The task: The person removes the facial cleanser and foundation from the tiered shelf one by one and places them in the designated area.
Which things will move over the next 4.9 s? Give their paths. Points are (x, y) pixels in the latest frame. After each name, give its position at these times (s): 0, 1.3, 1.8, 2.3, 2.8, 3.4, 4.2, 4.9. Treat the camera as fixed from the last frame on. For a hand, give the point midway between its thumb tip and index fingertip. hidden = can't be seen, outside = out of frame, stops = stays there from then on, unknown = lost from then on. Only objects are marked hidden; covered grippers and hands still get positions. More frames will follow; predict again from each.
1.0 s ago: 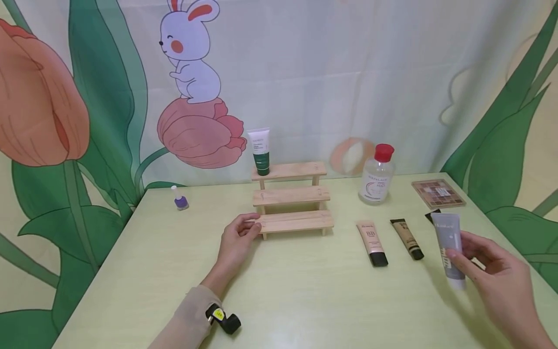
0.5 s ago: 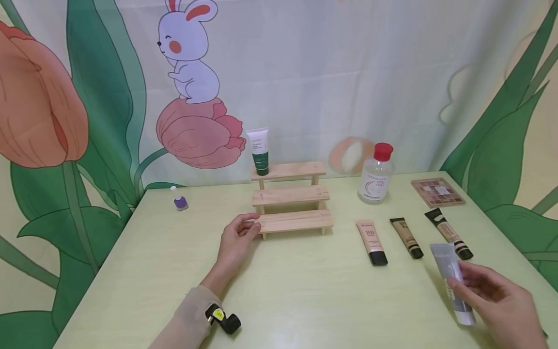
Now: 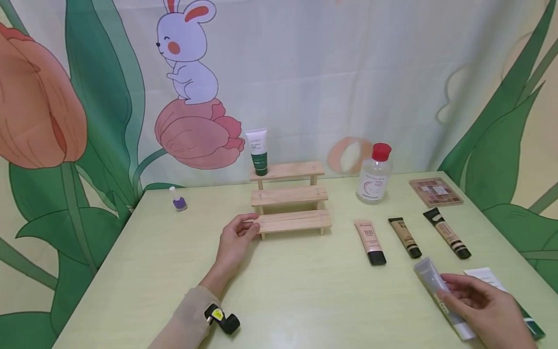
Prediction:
small white and green cleanser tube: (258, 152) (258, 152) (258, 152) (258, 152) (258, 152) (259, 152) (263, 154) (302, 153)
right hand: (426, 274) (438, 247) (390, 193) (322, 166) (289, 155) (265, 150) (263, 155) (300, 156)

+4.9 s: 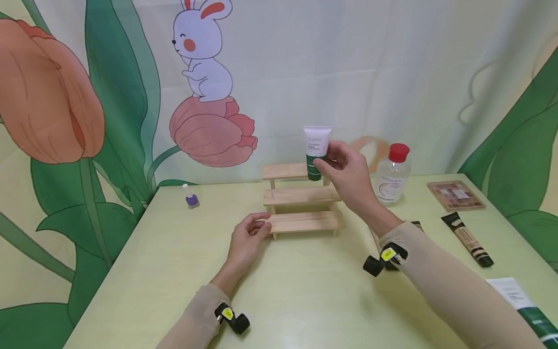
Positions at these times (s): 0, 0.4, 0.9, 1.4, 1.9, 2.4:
small white and green cleanser tube: (316, 152) (350, 168) (403, 196) (417, 236) (421, 285) (416, 307)
right hand: (314, 156) (347, 171) (394, 194) (410, 228) (409, 269) (403, 283)

